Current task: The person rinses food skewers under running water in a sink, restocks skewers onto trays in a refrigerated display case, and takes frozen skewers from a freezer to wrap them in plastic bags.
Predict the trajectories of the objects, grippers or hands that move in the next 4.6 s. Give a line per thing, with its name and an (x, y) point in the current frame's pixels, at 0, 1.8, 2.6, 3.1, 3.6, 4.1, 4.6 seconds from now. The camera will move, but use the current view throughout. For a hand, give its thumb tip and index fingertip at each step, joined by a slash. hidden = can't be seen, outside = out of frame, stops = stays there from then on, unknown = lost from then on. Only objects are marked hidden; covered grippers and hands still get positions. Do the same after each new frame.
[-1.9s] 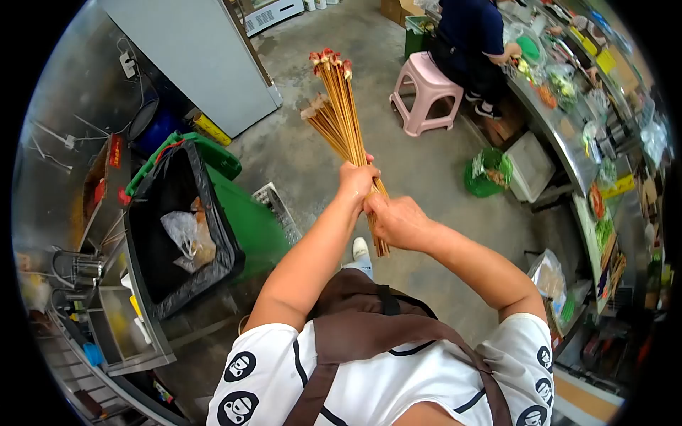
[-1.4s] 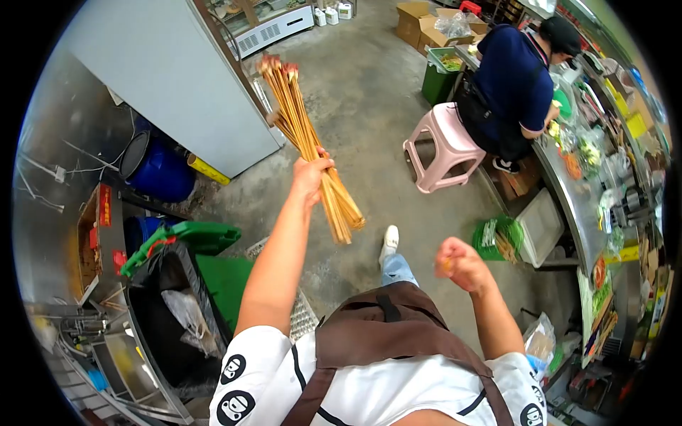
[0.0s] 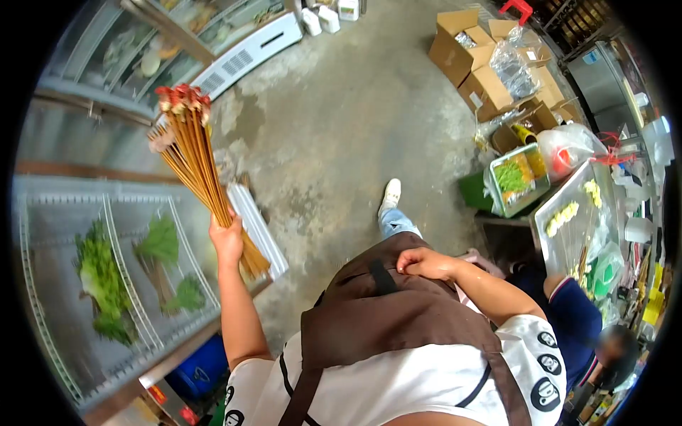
large bundle of red-tipped meat skewers: (210, 179) outside outside hidden hidden hidden outside
large bundle of white-tipped skewers: (202, 192) outside outside hidden hidden hidden outside
left hand: (237, 216)/(232, 213) outside outside outside unknown
right hand: (405, 273)/(401, 273) outside outside outside outside outside outside

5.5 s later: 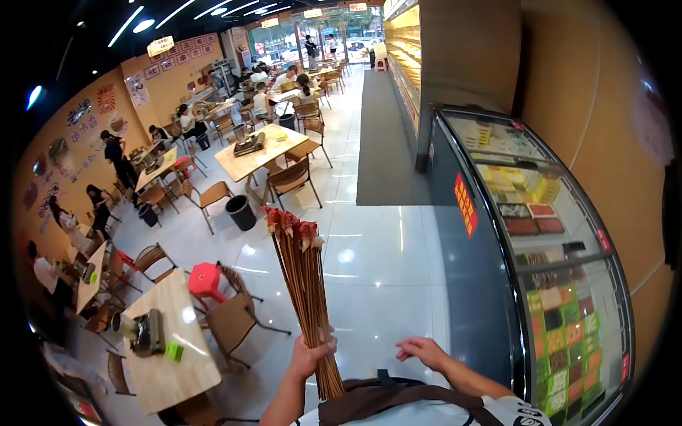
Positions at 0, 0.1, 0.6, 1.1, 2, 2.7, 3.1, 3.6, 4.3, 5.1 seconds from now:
large bundle of red-tipped meat skewers: (307, 304) (322, 248) (352, 127) (364, 91) (386, 69) (391, 68) (395, 67) (404, 71) (407, 72) (414, 76)
large bundle of white-tipped skewers: (319, 311) (332, 260) (358, 138) (369, 98) (389, 73) (401, 70) (405, 74) (425, 86) stops
left hand: (334, 347)/(321, 342) (344, 291)/(336, 287) (366, 150)/(359, 149) (370, 103)/(367, 103) (384, 75)/(384, 76) (392, 68)/(392, 70) (394, 70)/(395, 71) (401, 74)/(401, 75) (403, 74)/(404, 75) (414, 77)/(414, 78)
right hand: (404, 345)/(396, 347) (412, 328)/(405, 329) (406, 157)/(401, 163) (379, 107)/(377, 109) (385, 73)/(385, 74) (397, 70)/(399, 71) (399, 74)/(402, 76) (421, 86)/(424, 87) (427, 91)/(430, 93) (425, 86)/(432, 87)

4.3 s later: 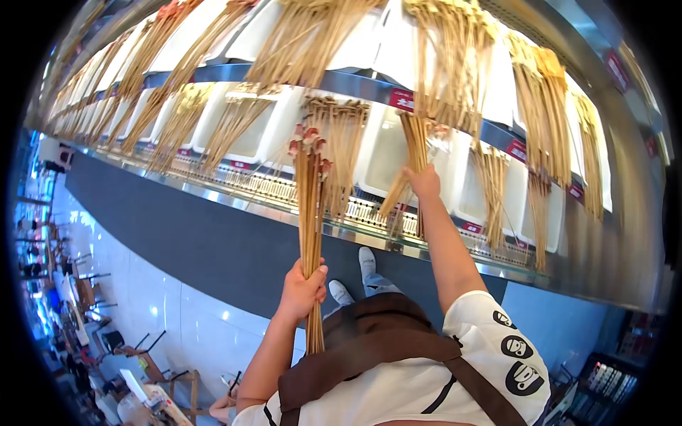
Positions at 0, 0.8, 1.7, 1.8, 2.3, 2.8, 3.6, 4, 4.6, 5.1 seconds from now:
large bundle of red-tipped meat skewers: (310, 236) (375, 214) (408, 165) (408, 166) (397, 175) (400, 174) hidden hidden hidden hidden
large bundle of white-tipped skewers: (418, 158) (454, 176) (475, 183) (463, 178) (425, 165) (442, 197) (108, 266) (83, 275) (54, 252) (48, 202)
small bunch of red-tipped meat skewers: (402, 179) (452, 203) (465, 203) (455, 203) (408, 182) (408, 182) hidden hidden hidden hidden
left hand: (325, 268)/(322, 262) (387, 220)/(387, 222) (419, 189)/(407, 164) (420, 188)/(408, 162) (399, 222)/(385, 196) (400, 238)/(389, 208) (119, 270)/(118, 259) (83, 271)/(84, 269) (54, 247)/(54, 248) (51, 199)/(52, 199)
right hand: (406, 172)/(423, 172) (454, 199)/(468, 176) (469, 193)/(483, 175) (458, 190)/(472, 171) (414, 176)/(440, 163) (434, 228)/(450, 211) (132, 292)/(114, 258) (109, 257)/(106, 236) (61, 248)/(65, 252) (53, 206)/(53, 206)

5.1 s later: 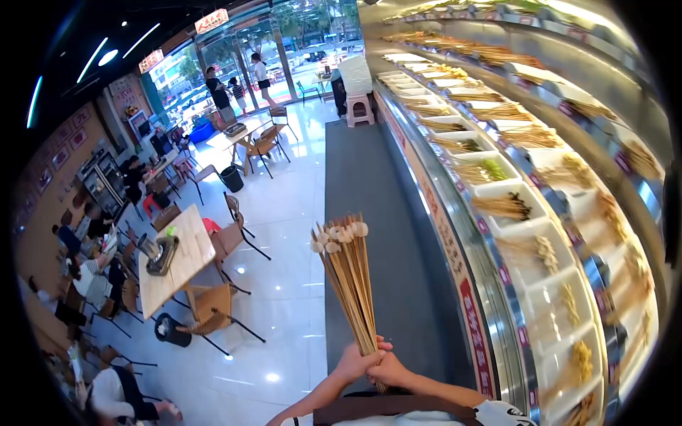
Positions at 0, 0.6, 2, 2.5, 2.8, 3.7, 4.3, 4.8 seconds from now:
large bundle of white-tipped skewers: (355, 298) (315, 154) (352, 80) (357, 76) (360, 74) (365, 76) (369, 80) (369, 80)
left hand: (383, 348)/(382, 336) (323, 165)/(321, 164) (352, 82)/(351, 82) (351, 76)/(350, 77) (352, 72)/(352, 74) (358, 73)/(358, 74) (362, 75)/(361, 77) (363, 75)/(363, 76)
right hand: (365, 365)/(364, 363) (383, 186)/(386, 193) (378, 81)/(378, 83) (380, 71)/(385, 73) (382, 73)/(388, 75) (396, 75)/(397, 76) stops

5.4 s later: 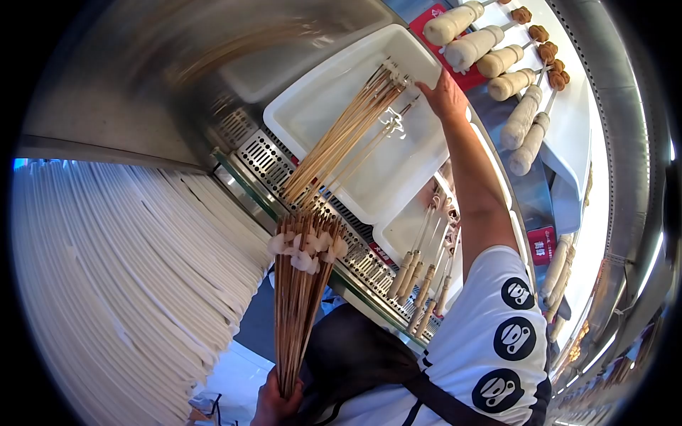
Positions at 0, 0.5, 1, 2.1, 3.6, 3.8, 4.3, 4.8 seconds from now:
large bundle of white-tipped skewers: (297, 306) (297, 305) (285, 301) (367, 189) (349, 146) (360, 140) (346, 148) (351, 144)
small bunch of white-tipped skewers: (343, 134) (343, 134) (353, 122) (446, 216) (445, 221) (426, 213) (372, 172) (376, 161)
left hand: (302, 386)/(290, 371) (301, 387)/(288, 371) (298, 400)/(286, 387) (397, 236)/(390, 220) (357, 216)/(368, 183) (347, 206)/(343, 167) (303, 197)/(275, 172) (329, 202)/(293, 175)
right hand: (418, 80)/(444, 65) (421, 72)/(446, 66) (327, 134)/(391, 119) (449, 230)/(492, 194) (443, 240)/(481, 208) (425, 230)/(466, 196) (361, 190)/(396, 162) (356, 190)/(382, 163)

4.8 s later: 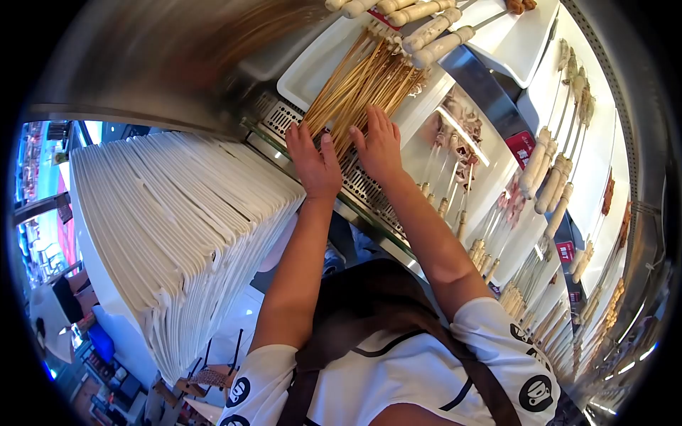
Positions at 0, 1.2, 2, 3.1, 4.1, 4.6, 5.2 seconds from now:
large bundle of white-tipped skewers: (352, 98) (348, 94) (365, 104) stops
left hand: (328, 138)/(300, 124) (337, 150)/(315, 125) (317, 332)/(317, 315) (414, 331)/(414, 319) (413, 190)/(402, 189) (398, 231)/(403, 212) (496, 288)/(503, 264)
right hand: (354, 130)/(373, 106) (345, 106)/(367, 81) (377, 371)/(371, 356) (384, 382)/(388, 380) (388, 377)/(389, 374) (392, 373)/(393, 370) (360, 372)/(361, 371)

